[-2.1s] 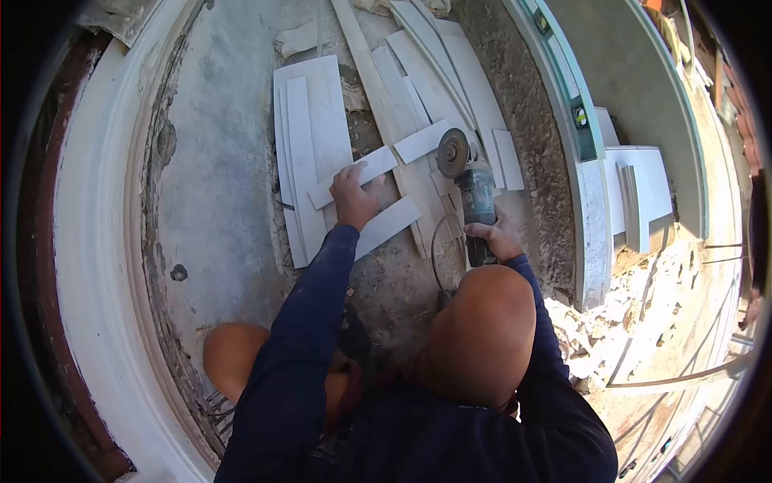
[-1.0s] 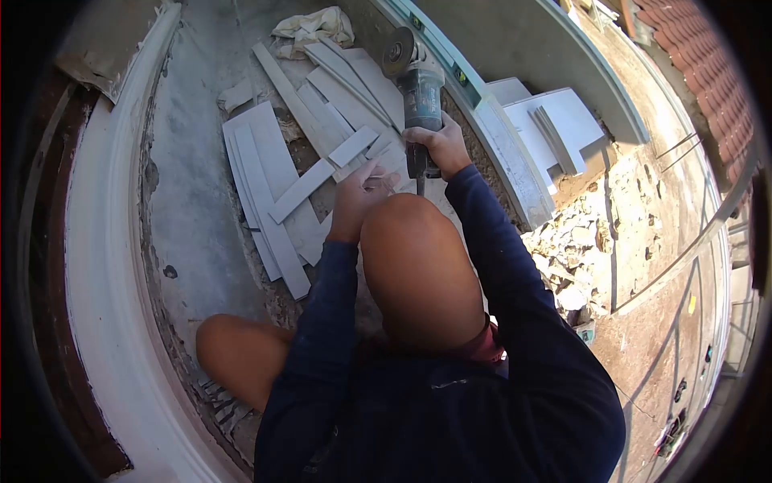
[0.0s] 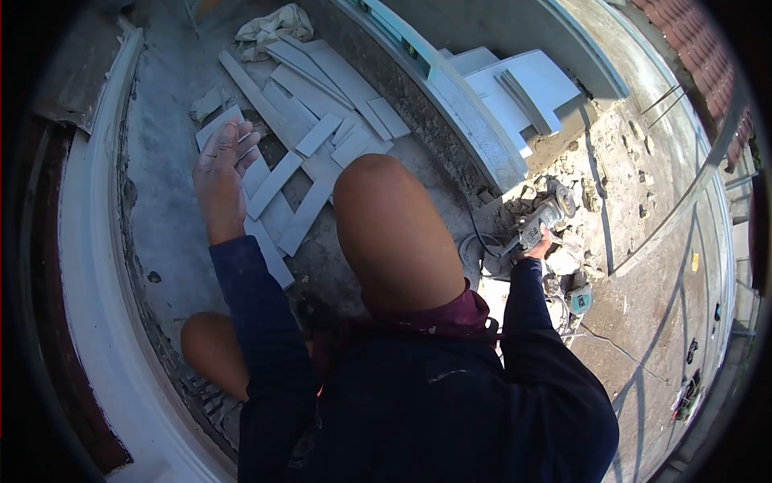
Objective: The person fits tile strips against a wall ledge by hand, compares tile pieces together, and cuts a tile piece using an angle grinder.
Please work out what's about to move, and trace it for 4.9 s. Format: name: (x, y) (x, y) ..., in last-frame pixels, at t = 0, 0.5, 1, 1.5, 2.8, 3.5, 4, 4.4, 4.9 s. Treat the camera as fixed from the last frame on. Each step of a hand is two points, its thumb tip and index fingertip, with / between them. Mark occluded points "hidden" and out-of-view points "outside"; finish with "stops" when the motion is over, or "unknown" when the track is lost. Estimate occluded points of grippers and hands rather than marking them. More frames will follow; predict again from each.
short white tile strip: (274, 185) (274, 185) (274, 185) (274, 185) (503, 116) (502, 107) stops
left hand: (227, 127)/(236, 118) (213, 118)/(225, 107) (125, 166)/(135, 152) (127, 186)/(127, 177) (170, 190)/(166, 190) (181, 197)/(177, 197) stops
right hand: (541, 223)/(532, 216) (518, 223)/(521, 226) (527, 218)/(555, 222) (299, 168)/(286, 155) (503, 135)/(517, 123) (503, 128)/(512, 115) (504, 117)/(507, 94) (507, 130)/(512, 118) (500, 116)/(508, 111)

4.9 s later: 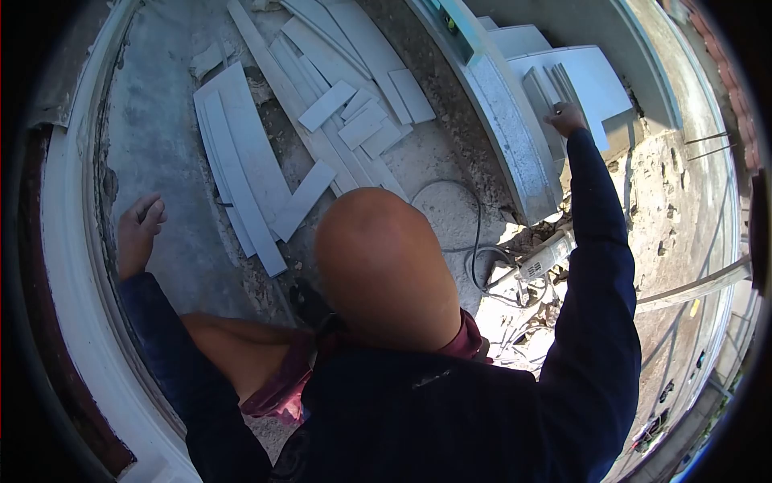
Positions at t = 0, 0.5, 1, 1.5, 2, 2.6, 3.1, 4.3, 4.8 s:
long white tile strip: (236, 184) (236, 184) (236, 184) (236, 184) (236, 184) (236, 184) (244, 209) (292, 124) (299, 123)
left hand: (158, 203)/(157, 196) (162, 204)/(161, 197) (161, 206)/(160, 199) (136, 200)/(138, 187) (106, 239)/(108, 220) (104, 243)/(108, 231) (114, 218)/(113, 204) (124, 216)/(124, 202) (128, 215)/(127, 200)
right hand: (544, 118)/(554, 113) (530, 115)/(530, 116) (529, 117)/(537, 118) (360, 71)/(355, 56) (294, 173)/(279, 160) (328, 208)/(306, 195) (235, 215)/(239, 174) (285, 111)/(301, 106) (296, 149)/(302, 137)

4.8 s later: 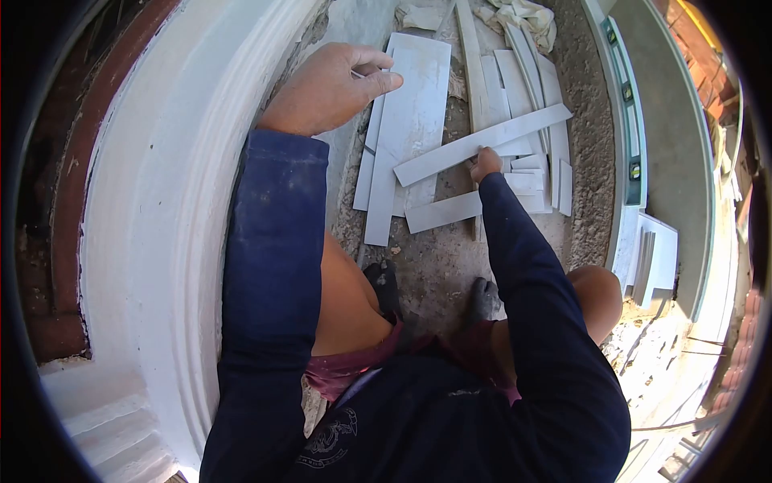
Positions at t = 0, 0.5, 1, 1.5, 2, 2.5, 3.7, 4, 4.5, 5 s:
short white tile strip: (445, 211) (444, 212) (440, 174) (431, 162) (425, 165) (425, 165) (435, 165) stops
left hand: (393, 80)/(382, 64) (394, 78)/(386, 62) (400, 79)/(383, 63) (373, 75)/(378, 68) (385, 79)/(379, 77) (386, 83)/(372, 78) (390, 75)/(379, 73) (389, 76)/(379, 75) (383, 86)/(377, 84) (414, 97)/(400, 83)
right hand: (464, 157)/(473, 153) (450, 198)/(447, 178) (448, 184)/(431, 161) (442, 176)/(422, 151) (429, 179)/(409, 157) (427, 179)/(406, 158) (427, 177)/(405, 159) (427, 176)/(405, 159) (429, 160)/(409, 129) (689, 297)/(689, 287)

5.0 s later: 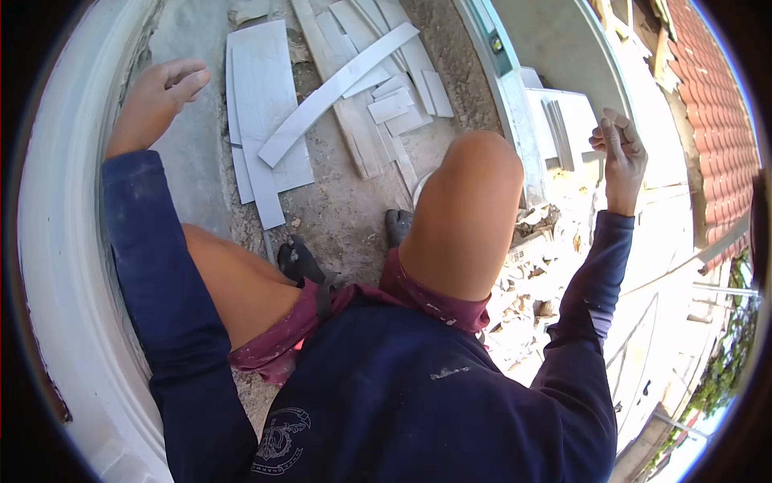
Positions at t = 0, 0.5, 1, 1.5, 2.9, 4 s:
angle grinder: hidden (542, 242) (548, 245) (554, 50) (386, 84) (374, 94)
left hand: (204, 74)/(201, 70) (241, 99)/(235, 91) (243, 99)/(235, 86) (329, 118)/(322, 103) (315, 94)/(303, 93) (305, 113)/(299, 107)
right hand: (606, 122)/(602, 115) (527, 241)/(517, 245) (550, 232)/(542, 230) (543, 73)/(523, 61) (391, 108)/(390, 91) (390, 115)/(383, 94)

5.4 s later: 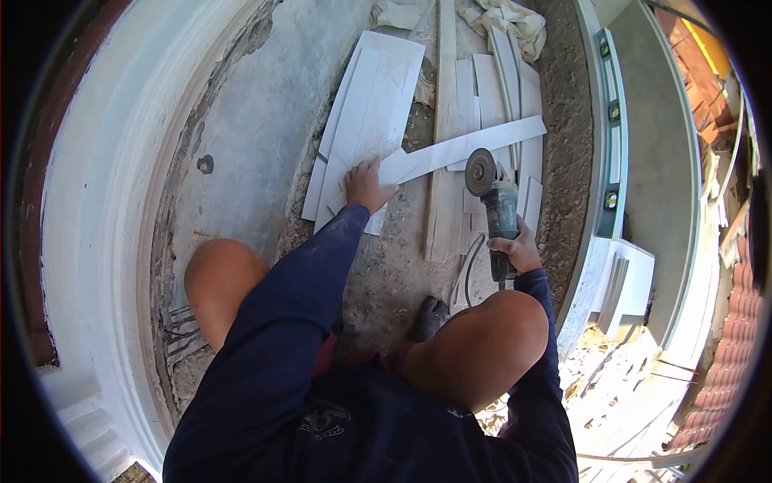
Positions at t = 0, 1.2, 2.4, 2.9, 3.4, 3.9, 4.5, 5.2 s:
angle grinder: (499, 205) (480, 191) (476, 188) (475, 187) (475, 185) (473, 183) (472, 180) (462, 159)
short white tile strip: (370, 179) (360, 189) stops
left hand: (393, 188)/(376, 161) (409, 189)/(401, 157) (399, 184)/(396, 161) (397, 178)/(396, 163) stops
right hand: (492, 243)/(499, 219) (484, 227)/(488, 193) (481, 225)/(485, 192) (480, 223)/(483, 194) (480, 222)/(484, 192) (479, 220)/(483, 191) (477, 216)/(481, 188) (467, 193)/(471, 169)

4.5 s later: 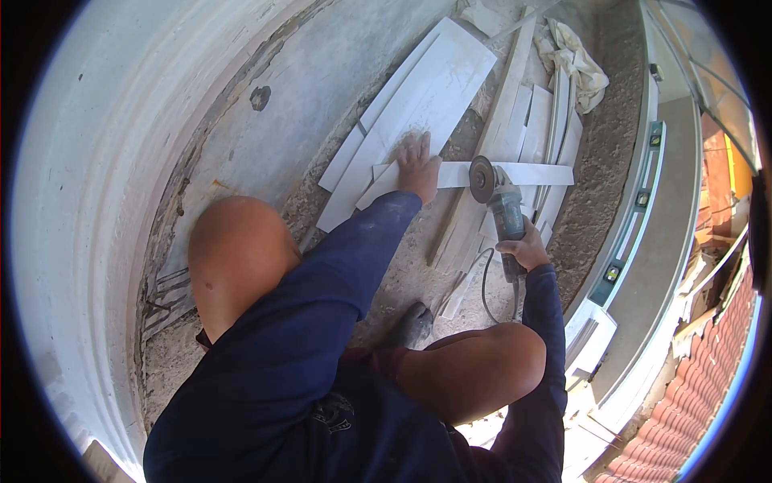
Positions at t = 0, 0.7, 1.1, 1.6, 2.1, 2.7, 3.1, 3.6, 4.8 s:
angle grinder: (505, 210) (503, 187) (505, 206) (504, 214) (504, 213) (504, 205) (502, 206) (502, 205) (550, 251)
left hand: (430, 178)/(435, 163) (431, 176)/(436, 163) (430, 177)/(435, 163) (431, 178)/(435, 164) (430, 177)/(436, 164) (430, 178)/(436, 163) (430, 178)/(436, 164) (432, 178)/(438, 165) (420, 216)/(439, 187)
right hand: (499, 246)/(509, 219) (498, 222)/(506, 199) (501, 243)/(510, 218) (500, 252)/(509, 225) (498, 249)/(508, 223) (498, 242)/(507, 219) (497, 242)/(506, 219) (496, 241)/(505, 216) (528, 280)/(541, 259)

